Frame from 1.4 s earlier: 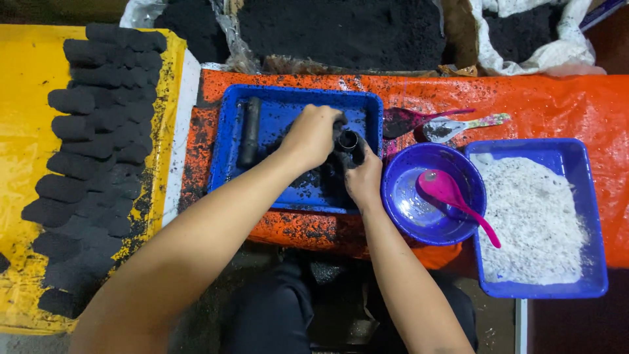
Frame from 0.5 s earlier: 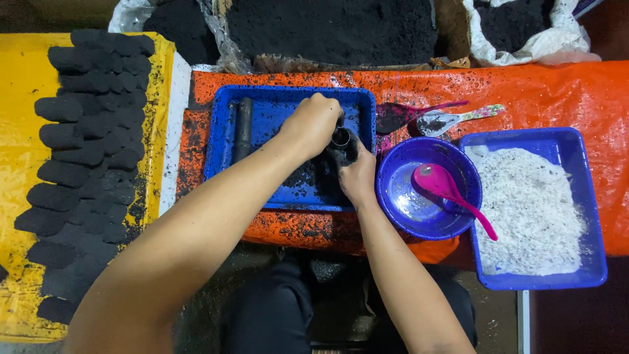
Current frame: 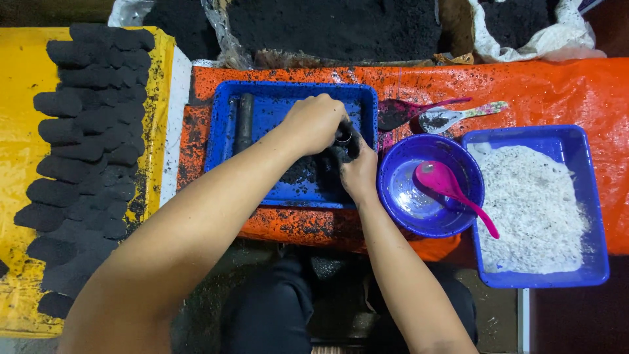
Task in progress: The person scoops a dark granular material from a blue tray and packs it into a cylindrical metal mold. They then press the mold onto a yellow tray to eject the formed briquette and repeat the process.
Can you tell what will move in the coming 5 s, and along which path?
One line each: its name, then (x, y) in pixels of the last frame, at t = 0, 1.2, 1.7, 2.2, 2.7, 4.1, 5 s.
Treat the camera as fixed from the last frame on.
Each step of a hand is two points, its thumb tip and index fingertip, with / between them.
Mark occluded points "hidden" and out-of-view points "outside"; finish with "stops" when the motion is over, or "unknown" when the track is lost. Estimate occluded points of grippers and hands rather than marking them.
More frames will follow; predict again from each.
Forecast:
dark granular charcoal mixture: (342, 126) (302, 141) (328, 116) (345, 121) (349, 130) (316, 121) (339, 128)
left hand: (336, 134)/(334, 129) (288, 148)/(297, 146) (317, 116)/(332, 117) (330, 127)/(344, 126) (331, 137)/(346, 134) (317, 127)/(321, 127) (330, 116)/(340, 119)
right hand: (332, 144)/(339, 132) (328, 144)/(344, 118) (325, 142)/(336, 126) (332, 140)/(337, 132) (335, 143)/(341, 141) (328, 141)/(333, 137) (334, 143)/(334, 139)

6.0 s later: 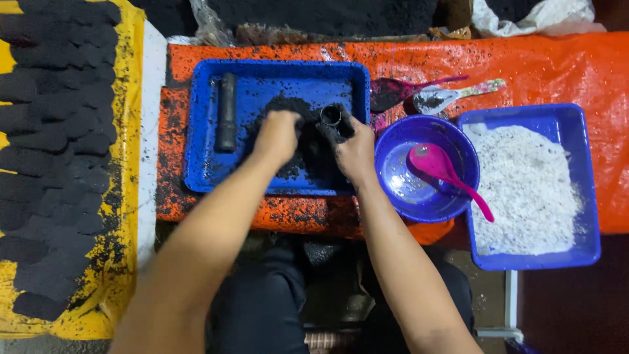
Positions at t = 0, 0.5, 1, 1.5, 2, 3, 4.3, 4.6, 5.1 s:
dark granular charcoal mixture: (297, 125) (322, 96) (332, 102) (334, 107) (333, 110) (289, 127) (331, 107) (331, 110) (280, 124)
left hand: (290, 129)/(300, 125) (315, 105)/(325, 106) (309, 107)/(317, 109) (316, 106)/(319, 109) (307, 104)/(334, 118) (281, 151)/(289, 151) (316, 108)/(326, 111) (316, 101)/(326, 104) (316, 114)/(324, 105)
right hand: (320, 126)/(323, 122) (322, 128)/(324, 122) (327, 131)/(329, 106) (325, 129)/(325, 122) stops

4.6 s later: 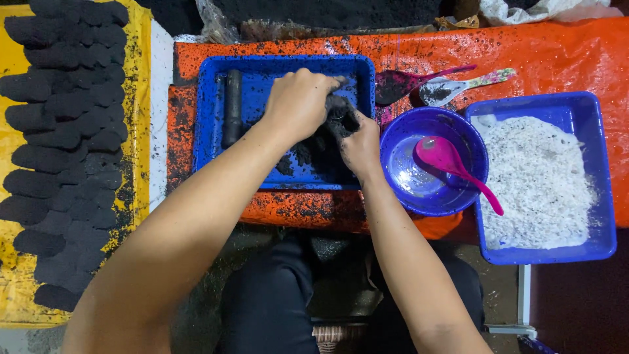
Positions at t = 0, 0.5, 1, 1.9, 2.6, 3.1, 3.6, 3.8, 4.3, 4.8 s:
dark granular charcoal mixture: (334, 103) (284, 119) (284, 119) (284, 119) (291, 122) (324, 91) (328, 98) (332, 98) (335, 100) (295, 143)
left hand: (319, 95)/(330, 98) (320, 108)/(328, 99) (324, 111)/(316, 104) (303, 168)/(277, 125) (291, 128)/(297, 121) (315, 95)/(331, 93) (307, 97)/(315, 105) (308, 98)/(321, 108) (317, 99)/(327, 105) (298, 134)/(318, 99)
right hand: (332, 123)/(332, 121) (329, 119)/(329, 118) (332, 122)/(332, 122) (323, 125)/(338, 93) (327, 122)/(338, 97) (326, 122)/(335, 98) (325, 121)/(336, 98) (323, 122)/(334, 96) (324, 124)/(335, 96) (326, 125)/(338, 100)

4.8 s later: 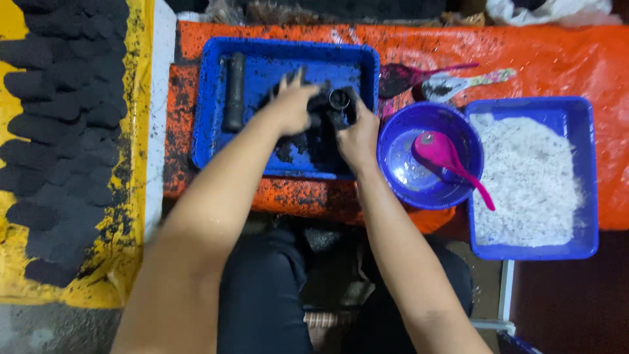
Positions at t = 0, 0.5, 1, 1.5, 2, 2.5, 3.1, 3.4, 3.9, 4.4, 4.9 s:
dark granular charcoal mixture: (300, 128) (300, 103) (323, 74) (340, 88) (345, 90) (332, 64) (309, 108) (309, 108) (305, 97) (346, 80) (347, 86)
left hand: (304, 119)/(325, 85) (303, 115)/(308, 115) (309, 79)/(328, 85) (316, 83)/(329, 96) (321, 87)/(343, 97) (354, 68)/(345, 64) (315, 85)/(315, 71) (297, 135)/(310, 123) (292, 97)/(303, 101) (322, 80)/(343, 92) (317, 83)/(333, 96)

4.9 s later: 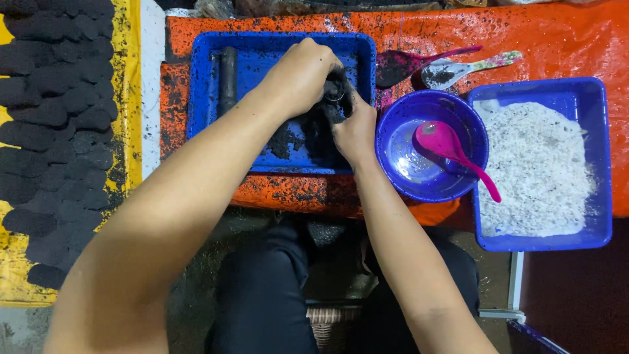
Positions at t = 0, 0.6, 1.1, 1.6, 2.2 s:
dark granular charcoal mixture: (336, 79) (333, 86) (305, 122) stops
left hand: (307, 76)/(324, 89) (306, 73)/(344, 56) (343, 89)/(337, 75) (326, 90)/(324, 89) (344, 105)/(335, 92)

